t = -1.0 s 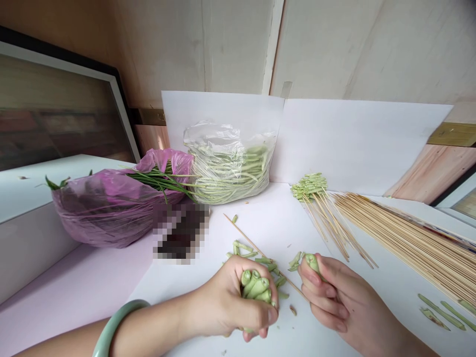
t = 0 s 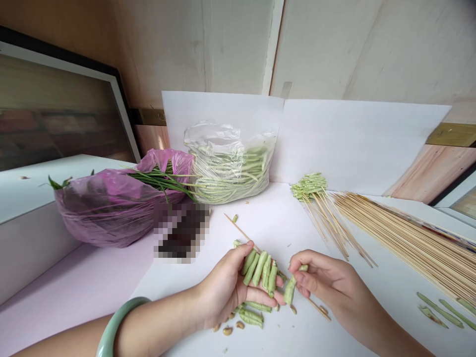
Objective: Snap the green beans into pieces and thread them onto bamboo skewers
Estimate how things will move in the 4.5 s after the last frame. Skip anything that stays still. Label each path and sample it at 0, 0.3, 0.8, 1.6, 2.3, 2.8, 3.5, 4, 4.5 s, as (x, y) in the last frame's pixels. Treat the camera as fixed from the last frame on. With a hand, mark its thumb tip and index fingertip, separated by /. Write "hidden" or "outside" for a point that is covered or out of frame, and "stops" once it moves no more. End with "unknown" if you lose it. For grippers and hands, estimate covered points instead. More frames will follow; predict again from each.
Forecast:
bamboo skewer: (272, 263) (272, 263) (272, 263) (272, 263) (277, 260) (312, 229) (360, 247) (357, 247) (361, 249)
handful of green bean pieces: (260, 271) (265, 277) (264, 274) (265, 285) (253, 289) stops
snapped green bean end: (291, 288) (282, 285) (283, 283) hidden hidden hidden hidden hidden hidden
left hand: (251, 241)/(281, 272) (267, 252)/(289, 280) (290, 298)/(277, 279) (272, 301)/(264, 242) (292, 345)/(294, 262) (237, 268)/(255, 255) (250, 272)/(250, 276) (259, 264)/(258, 270) (256, 234)/(260, 241)
right hand: (291, 267)/(290, 279) (286, 270)/(277, 270) (288, 280)/(287, 278) (295, 275)/(305, 292) (303, 269)/(304, 281) (325, 243)/(314, 233) (433, 218)/(420, 272) (379, 217)/(368, 246) (367, 220)/(338, 232)

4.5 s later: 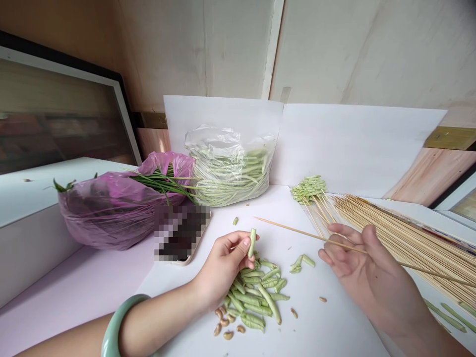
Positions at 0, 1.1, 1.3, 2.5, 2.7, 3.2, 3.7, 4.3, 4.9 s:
bamboo skewer: (360, 251) (353, 263) (355, 264) (363, 261) (366, 261) (364, 262) (358, 260) (356, 261) (346, 253)
thick green bean piece: (252, 243) (253, 243) (254, 245) (258, 251) (259, 253) (257, 251) (257, 253) (257, 253) (264, 234)
left hand: (257, 237)/(260, 244) (259, 240)/(257, 250) (261, 243)/(258, 254) (267, 253)/(265, 262) (270, 255)/(264, 264) (267, 253)/(264, 260) (268, 256)/(264, 262) (269, 255)/(264, 262) (191, 214)/(200, 217)
right hand: (366, 223)/(337, 235) (327, 247)/(340, 270) (326, 250)/(340, 270) (322, 254)/(338, 266) (320, 251)/(338, 268) (319, 250)/(332, 269) (318, 251)/(332, 269) (316, 248)/(331, 267) (319, 239)/(333, 257)

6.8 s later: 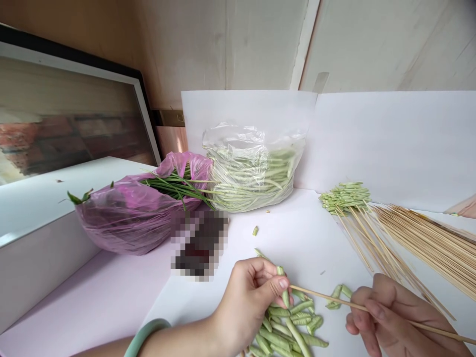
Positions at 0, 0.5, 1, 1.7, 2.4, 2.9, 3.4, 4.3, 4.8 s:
bamboo skewer: (385, 314) hidden hidden (414, 342) (409, 349) (392, 356) (431, 312) (417, 328) (409, 332)
thick green bean piece: (283, 286) (281, 283) (281, 284) (284, 288) (290, 296) (298, 312) (349, 274) (326, 285) (317, 287)
left hand: (297, 275)/(285, 284) (299, 279)/(286, 284) (299, 282)/(288, 285) (303, 286)/(292, 291) (311, 301)/(303, 308) (317, 317)/(306, 320) (278, 278)/(283, 273) (286, 261)/(277, 257) (291, 267)/(288, 264)

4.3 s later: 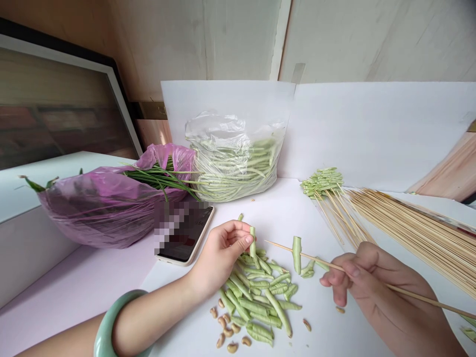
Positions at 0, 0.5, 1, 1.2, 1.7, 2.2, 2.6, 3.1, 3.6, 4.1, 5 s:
bamboo skewer: (364, 278) (358, 282) (358, 283) (359, 281) (360, 282) (359, 283) (362, 283) (363, 286) (363, 289) (362, 295) (361, 295)
thick green bean piece: (297, 255) (289, 257) (289, 259) (291, 257) (291, 255) (291, 259) (290, 261) (288, 262) (287, 263) (283, 268) (278, 266)
short green bean piece: (252, 242) (256, 244) (258, 244) (256, 243) (256, 242) (258, 247) (259, 251) (260, 253) (260, 256) (264, 263) (266, 263)
left hand: (261, 236)/(255, 236) (264, 240)/(264, 240) (264, 243)/(267, 237) (263, 242)/(263, 234) (263, 242)/(262, 237) (267, 247)/(264, 242) (268, 252)/(264, 245) (268, 256)/(266, 249) (266, 255)/(266, 248) (272, 267)/(271, 259) (279, 269)/(272, 259)
right hand: (342, 260)/(356, 287) (338, 268)/(349, 292) (335, 266)/(344, 291) (338, 267)/(348, 293) (338, 266)/(350, 292) (338, 265)/(352, 294) (335, 268)/(345, 292) (337, 269)/(350, 294) (339, 272)/(351, 297) (334, 277)/(347, 300) (325, 276)/(337, 298)

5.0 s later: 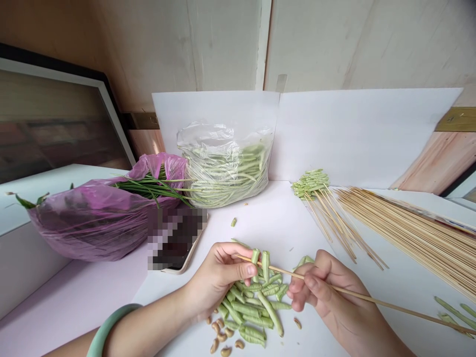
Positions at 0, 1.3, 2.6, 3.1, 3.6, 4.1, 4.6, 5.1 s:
bamboo skewer: (338, 289) (358, 277) (346, 279) (346, 280) (346, 287) (357, 272) (357, 271) (353, 273)
thick green bean piece: (266, 267) (287, 248) (280, 260) (278, 266) (273, 278) (289, 252) (291, 249) (288, 253)
short green bean piece: (253, 265) (276, 244) (269, 259) (266, 265) (262, 276) (278, 250) (280, 247) (277, 250)
small green bean piece: hidden (242, 235) (250, 255) (251, 261) (254, 271) (271, 246) (274, 243) (271, 247)
left hand: (264, 269)/(259, 261) (250, 239)/(246, 238) (259, 257)/(255, 261) (258, 264)/(252, 267) (264, 278)/(259, 279) (255, 249)/(255, 256) (230, 291)/(237, 298) (246, 257)/(248, 260)
right hand: (307, 273)/(319, 293) (331, 257)/(345, 279) (322, 266)/(330, 286) (321, 267)/(333, 288) (315, 271)/(328, 295) (331, 251)/(344, 278) (333, 249)/(345, 275) (331, 252)/(343, 279)

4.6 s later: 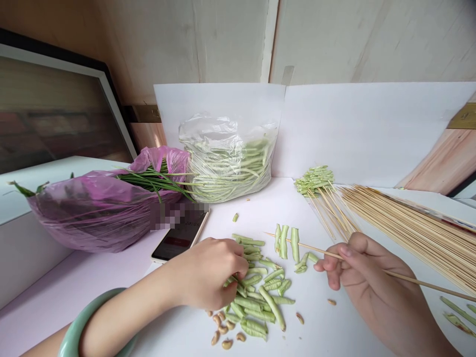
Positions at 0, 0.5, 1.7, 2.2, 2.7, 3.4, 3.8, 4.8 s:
bamboo skewer: (366, 268) (361, 270) (352, 276) (351, 276) (351, 277) (347, 280) stops
thick green bean piece: (295, 245) (292, 248) (283, 252) (283, 253) (283, 254) (279, 259) stops
short green bean piece: (284, 242) (281, 245) (272, 250) (272, 251) (272, 252) (268, 255) stops
small green bean piece: (277, 238) (275, 242) (266, 247) (266, 248) (265, 249) (262, 253) stops
left hand: (232, 285)/(239, 292) (249, 252)/(251, 254) (260, 240)/(254, 246) (260, 241)/(254, 246) (259, 241)/(253, 245) (260, 249)/(253, 247) (260, 250)/(253, 251) (261, 249)/(256, 248)
right hand: (340, 245)/(352, 271) (338, 249)/(350, 275) (325, 254)/(341, 282) (327, 257)/(342, 287) (327, 258)/(340, 285) (322, 265)/(335, 290) (323, 264)/(336, 289) (320, 260)/(337, 287)

